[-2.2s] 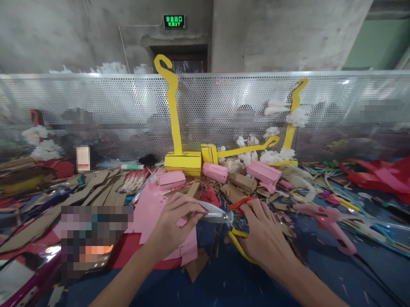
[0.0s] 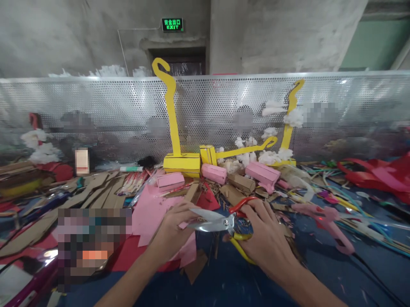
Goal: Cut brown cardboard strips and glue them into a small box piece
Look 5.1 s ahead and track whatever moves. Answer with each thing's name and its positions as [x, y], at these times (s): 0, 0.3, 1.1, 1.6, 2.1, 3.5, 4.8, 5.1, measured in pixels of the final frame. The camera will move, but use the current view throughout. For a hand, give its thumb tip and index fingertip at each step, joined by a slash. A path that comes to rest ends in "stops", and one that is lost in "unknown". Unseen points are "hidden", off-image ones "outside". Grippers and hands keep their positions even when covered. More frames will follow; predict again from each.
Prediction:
left hand: [199, 221]/[211, 219] [197, 217]/[207, 216] [198, 217]/[205, 218] [197, 218]/[204, 221] [197, 216]/[205, 217] [194, 214]/[202, 212] [192, 210]/[198, 207] [193, 211]/[199, 209]

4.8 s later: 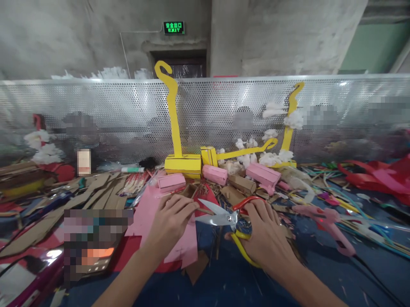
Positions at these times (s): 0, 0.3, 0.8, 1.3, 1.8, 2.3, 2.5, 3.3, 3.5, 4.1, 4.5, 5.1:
scissors with red and yellow handles: [233, 219] [232, 220] [234, 219] [246, 212] [229, 206] [231, 216] [238, 227] stops
brown cardboard strip: hidden hidden hidden [186, 206] [189, 202] [170, 197] [166, 193] hidden hidden [164, 226] stops
small brown cardboard box piece: [191, 191] [191, 191] [191, 191] [191, 191] [191, 191] [191, 191] [191, 191] [189, 197] [186, 202] [209, 224] [212, 234] [213, 239]
brown cardboard strip: hidden hidden hidden hidden hidden hidden hidden [227, 228] [221, 214] [225, 210] [230, 214] [223, 232]
left hand: [193, 211]/[199, 207] [194, 212]/[200, 210] [194, 210]/[198, 207] [195, 205]/[197, 209] [193, 202]/[194, 203] [174, 189]/[176, 198] [171, 188]/[172, 195] [199, 213]/[199, 204] [189, 211]/[183, 198] [192, 202]/[196, 199] [201, 209]/[205, 200] [206, 211]/[209, 202]
right hand: [231, 226]/[242, 212] [232, 226]/[241, 212] [234, 224]/[242, 214] [233, 214]/[236, 217] [238, 218]/[238, 207] [241, 215]/[242, 213] [232, 227]/[231, 226] [232, 214]/[233, 220] [240, 210]/[246, 214] [235, 215]/[230, 210] [233, 217]/[237, 227] [223, 235]/[230, 243]

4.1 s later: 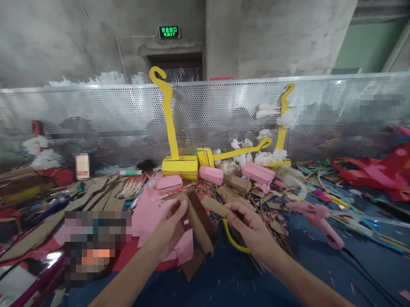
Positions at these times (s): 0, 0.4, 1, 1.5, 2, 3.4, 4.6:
scissors with red and yellow handles: [231, 223] [231, 223] [231, 223] [231, 223] [231, 223] [228, 213] [236, 190]
brown cardboard strip: [168, 213] [168, 213] [168, 213] [168, 213] hidden [159, 231] [178, 194]
small brown cardboard box piece: [200, 221] [204, 231] [206, 235] [207, 237] [202, 228] [172, 200] [172, 200]
brown cardboard strip: [219, 209] [224, 212] [217, 230] [217, 231] hidden hidden hidden
left hand: [187, 202]/[191, 199] [196, 208]/[200, 199] [200, 210]/[204, 202] [201, 212]/[203, 201] [193, 204]/[195, 198] [172, 219]/[161, 223] [184, 197]/[184, 201]
right hand: [228, 213]/[224, 209] [227, 215]/[231, 225] [217, 233]/[224, 240] [217, 232]/[224, 241] [222, 219]/[225, 229] [235, 225]/[233, 213] [244, 201]/[248, 192]

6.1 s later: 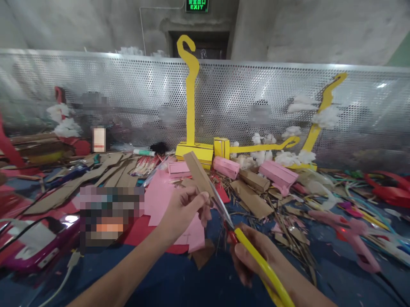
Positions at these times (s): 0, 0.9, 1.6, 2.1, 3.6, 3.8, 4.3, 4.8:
scissors with red and yellow handles: [229, 224] [229, 225] [226, 226] [226, 225] [228, 227] [226, 226] [218, 226] [217, 223]
brown cardboard strip: [200, 179] [203, 182] [202, 177] [202, 180] [204, 181] [205, 186] [202, 185] [200, 185]
left hand: [211, 193]/[208, 208] [217, 199]/[212, 214] [214, 198]/[214, 212] [214, 194]/[209, 213] [213, 197]/[209, 214] [215, 199]/[209, 217] [212, 195]/[201, 212] [205, 189]/[202, 205]
right hand: [233, 244]/[235, 245] [226, 247]/[232, 248] [221, 250]/[229, 248] [230, 255]/[226, 244] [232, 267]/[224, 239] [233, 267]/[223, 238] [222, 275]/[211, 251] [220, 272]/[216, 248]

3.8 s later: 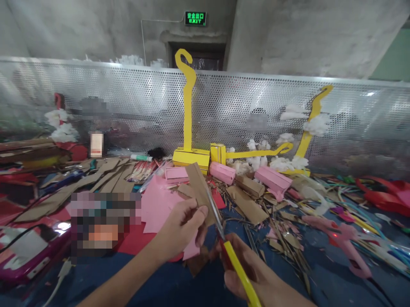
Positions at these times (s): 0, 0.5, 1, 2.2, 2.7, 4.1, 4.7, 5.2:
scissors with red and yellow handles: [221, 232] [213, 232] [212, 229] [213, 233] [214, 234] [203, 232] [219, 230] [222, 230]
brown cardboard strip: [201, 192] [198, 191] [195, 191] [197, 194] [200, 193] [188, 185] [172, 182] [180, 178]
left hand: [209, 205]/[204, 222] [206, 201]/[197, 218] [200, 195]/[197, 211] [203, 197]/[200, 211] [207, 199]/[200, 214] [189, 185]/[189, 199] [172, 174]/[178, 167] [181, 177]/[176, 172]
right hand: [227, 273]/[218, 245] [215, 281]/[206, 257] [213, 279]/[211, 255] [227, 264]/[218, 253] [220, 285]/[200, 242] [201, 300]/[199, 276] [216, 271]/[216, 257] [231, 258]/[211, 251]

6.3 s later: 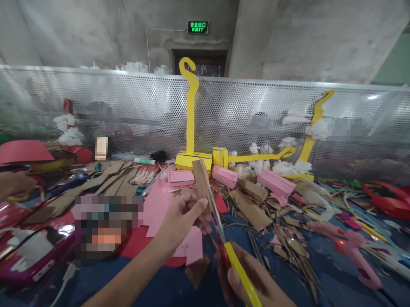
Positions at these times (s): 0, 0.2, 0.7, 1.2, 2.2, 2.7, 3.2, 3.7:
brown cardboard strip: [202, 188] [202, 188] [202, 189] [202, 189] [210, 193] [208, 193] [210, 194] [213, 195]
left hand: [209, 198]/[202, 208] [210, 200]/[201, 210] [210, 201]/[201, 213] [210, 202]/[202, 214] [219, 210]/[212, 222] [218, 211]/[210, 225] [223, 218]/[209, 231] [223, 220]/[207, 231]
right hand: [229, 270]/[219, 266] [229, 269]/[219, 266] [224, 271]/[215, 268] [223, 277]/[214, 268] [231, 288]/[216, 258] [222, 283]/[210, 267] [230, 294]/[212, 266] [224, 279]/[210, 267]

